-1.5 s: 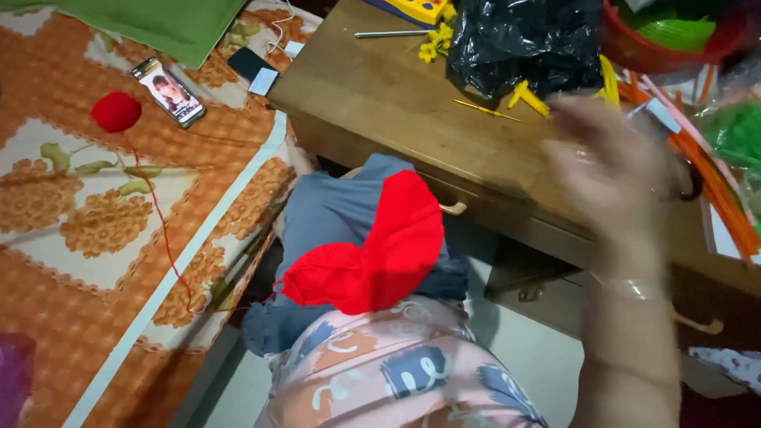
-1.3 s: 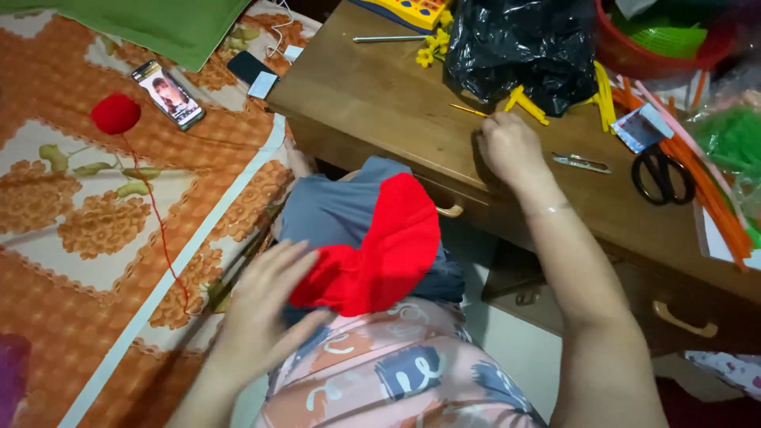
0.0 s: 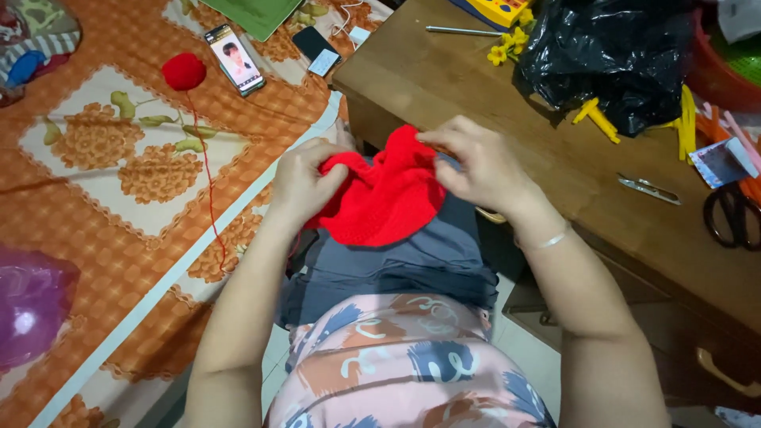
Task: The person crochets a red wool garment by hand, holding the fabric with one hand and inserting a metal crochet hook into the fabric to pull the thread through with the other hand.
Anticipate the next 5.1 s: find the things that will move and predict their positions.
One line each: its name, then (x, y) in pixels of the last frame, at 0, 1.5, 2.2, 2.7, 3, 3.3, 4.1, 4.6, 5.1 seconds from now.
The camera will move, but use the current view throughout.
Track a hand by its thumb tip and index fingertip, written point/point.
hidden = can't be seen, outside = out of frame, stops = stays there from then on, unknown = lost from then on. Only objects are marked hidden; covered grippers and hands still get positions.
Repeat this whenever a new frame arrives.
red crocheted wool garment: (380, 200) (374, 225) (391, 216) (394, 226) (392, 227) (390, 228) (370, 227) (385, 241) (382, 245)
gold metal crochet hook: hidden hidden hidden (461, 167) (450, 163) (451, 169) (455, 189) (474, 190) (476, 200)
left hand: (342, 168)/(350, 156) (306, 269)/(293, 203) (371, 165)/(373, 162) (336, 125)/(340, 103) (389, 165)/(379, 155) (379, 138)/(386, 142) (379, 164)/(385, 159) (376, 189)/(388, 187) (382, 198)/(388, 191)
right hand: (440, 162)/(428, 141) (457, 259)/(456, 246) (386, 270)/(373, 239) (467, 186)/(453, 158) (456, 177)/(445, 156) (415, 183)/(431, 135) (426, 196)/(426, 203) (451, 183)/(442, 189) (455, 204)/(451, 195)

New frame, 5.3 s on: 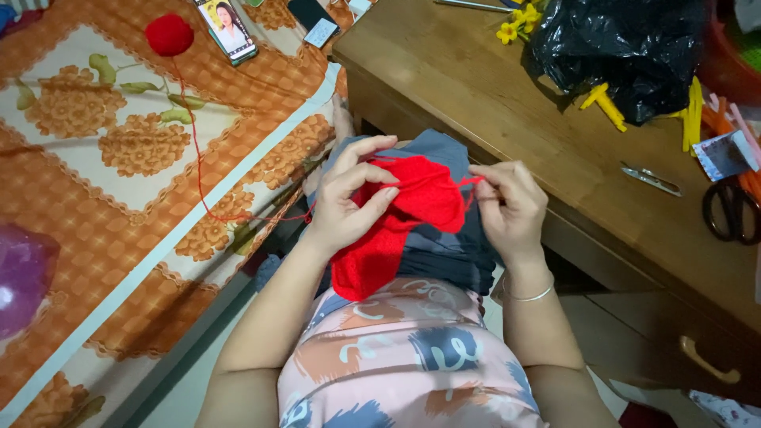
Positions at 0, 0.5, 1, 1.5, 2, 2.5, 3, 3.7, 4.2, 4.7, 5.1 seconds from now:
red crocheted wool garment: (390, 224) (397, 227) (394, 213) (393, 211) (395, 211) (395, 213) (393, 214) (397, 215) (445, 193) (390, 207) (388, 211)
gold metal crochet hook: (485, 188) (487, 198) (489, 176) (500, 156) (490, 163) (490, 170) (491, 170) (507, 166) (472, 150) (496, 137) (485, 157)
left hand: (398, 187)/(398, 181) (412, 190)/(415, 186) (403, 138)/(416, 149) (391, 107)/(404, 108) (377, 111)/(391, 110) (374, 119)/(387, 116) (370, 121)/(384, 118) (378, 126)/(392, 124) (431, 220)/(443, 191) (404, 127)/(422, 144) (402, 138)/(414, 140)
right hand: (479, 179)/(469, 169) (452, 194)/(454, 187) (452, 178)/(450, 160) (501, 159)/(484, 123) (494, 170)/(506, 122) (492, 176)/(510, 123) (490, 180)/(515, 125) (509, 166)/(531, 164) (481, 159)/(480, 143) (520, 143)/(515, 126) (512, 164)/(506, 145)

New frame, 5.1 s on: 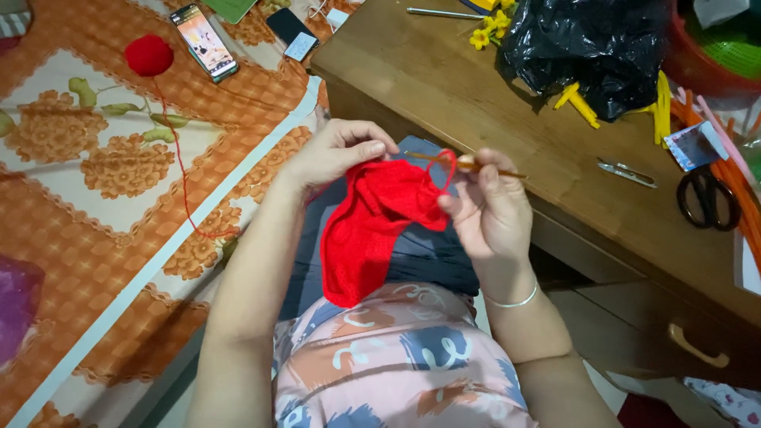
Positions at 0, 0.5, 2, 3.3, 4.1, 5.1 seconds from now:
red crocheted wool garment: (372, 220) (374, 221) (366, 217) (377, 231) (382, 236) (386, 230)
gold metal crochet hook: (464, 163) (459, 183) (439, 172) (458, 218) (426, 196) (433, 194)
left hand: (382, 148)/(395, 149) (374, 169)/(386, 153) (186, 115)/(183, 113) (418, 232)/(423, 231) (394, 220)/(392, 197) (377, 192)/(386, 190)
right hand: (489, 168)/(483, 150) (482, 190)/(475, 171) (456, 172)/(449, 160) (476, 219)/(469, 210) (444, 193)/(432, 186) (418, 193)/(417, 187)

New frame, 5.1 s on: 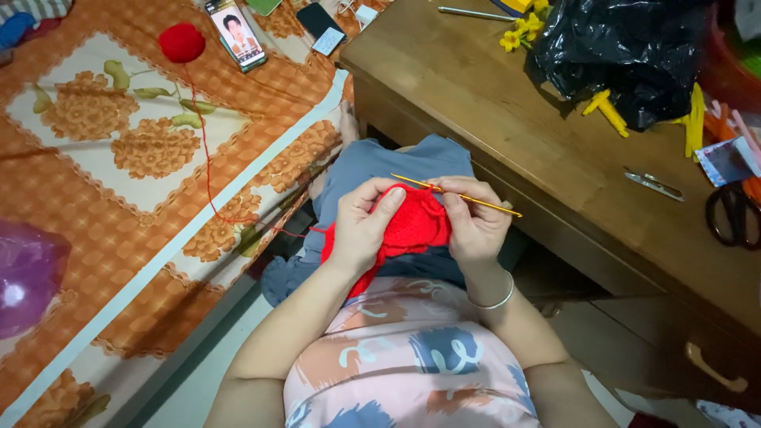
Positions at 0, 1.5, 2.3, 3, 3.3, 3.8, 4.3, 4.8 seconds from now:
gold metal crochet hook: (457, 195) (457, 193) (459, 192) (449, 204) (438, 205) (433, 214) (433, 208) (452, 199)
left hand: (400, 190)/(409, 189) (397, 195)/(404, 191) (367, 213)/(342, 148) (402, 204)/(370, 208) (383, 209)/(390, 191) (412, 214)/(380, 152) (409, 209)/(378, 141) (414, 214)/(392, 152)
right hand: (441, 194)/(440, 187) (446, 191)/(440, 178) (441, 183)/(433, 176) (432, 194)/(425, 187) (424, 197)/(414, 193) (419, 208)/(411, 208) (440, 221)/(419, 206) (428, 200)/(425, 193)

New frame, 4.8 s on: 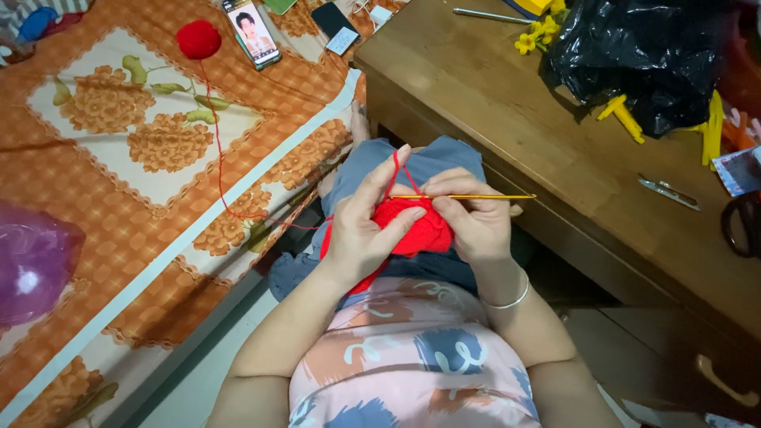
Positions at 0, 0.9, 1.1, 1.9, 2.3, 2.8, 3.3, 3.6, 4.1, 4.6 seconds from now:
gold metal crochet hook: (461, 197) (486, 188) (482, 198) (490, 191) (506, 190) (512, 204) (494, 237) (464, 248) (455, 245) (471, 257)
left hand: (422, 211)/(403, 147) (418, 217)/(413, 154) (417, 220)/(417, 159) (416, 216)/(415, 155) (415, 214)/(414, 154) (416, 212)/(414, 157) (416, 205)/(419, 164) (416, 205)/(388, 149) (425, 211)/(400, 150) (418, 216)/(414, 156)
right hand: (437, 198)/(434, 191) (456, 193)/(457, 191) (445, 205)/(450, 201) (452, 200)/(449, 198) (462, 197)/(465, 191) (456, 204)/(457, 203) (439, 212)/(440, 208) (433, 218)/(418, 215) (428, 206)/(413, 213) (430, 240)/(444, 227)

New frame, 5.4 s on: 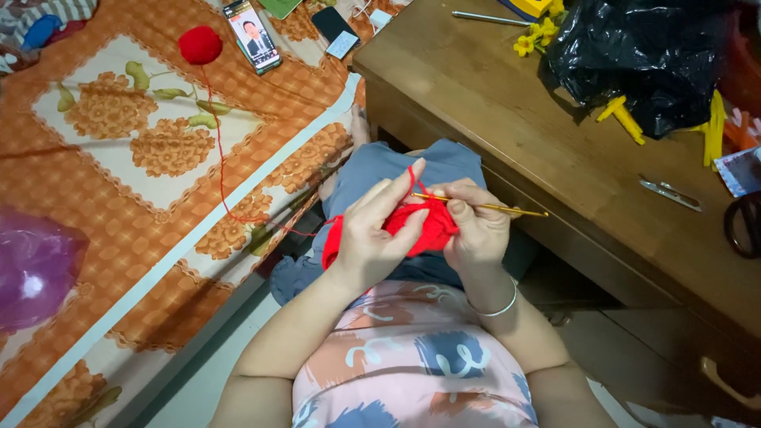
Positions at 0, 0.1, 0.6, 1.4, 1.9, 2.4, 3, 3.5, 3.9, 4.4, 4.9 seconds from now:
red crocheted wool garment: (424, 233) (424, 232) (428, 224) (409, 239) (395, 244) (406, 244) (415, 237) (417, 237) (419, 238) (417, 234) (411, 234)
gold metal crochet hook: (480, 204) (483, 207) (476, 201) (489, 216) (506, 212) (479, 201) (498, 196) (512, 200) (516, 211) (471, 246) (492, 234)
left hand: (424, 209)/(419, 161) (423, 208)/(418, 163) (426, 204)/(428, 192) (423, 211)/(413, 161) (412, 218)/(415, 175) (430, 220)/(428, 177) (424, 208)/(431, 176) (423, 206)/(428, 173) (423, 207)/(427, 174) (418, 200)/(413, 164) (419, 198)/(416, 167)
right hand: (453, 202)/(452, 192) (448, 202)/(448, 190) (451, 189)/(452, 175) (444, 208)/(444, 202) (454, 207)/(445, 203) (458, 202)/(451, 197) (473, 194)/(470, 183) (481, 196)/(473, 182) (470, 200)/(465, 190) (439, 217)/(430, 216) (454, 215)/(447, 214)

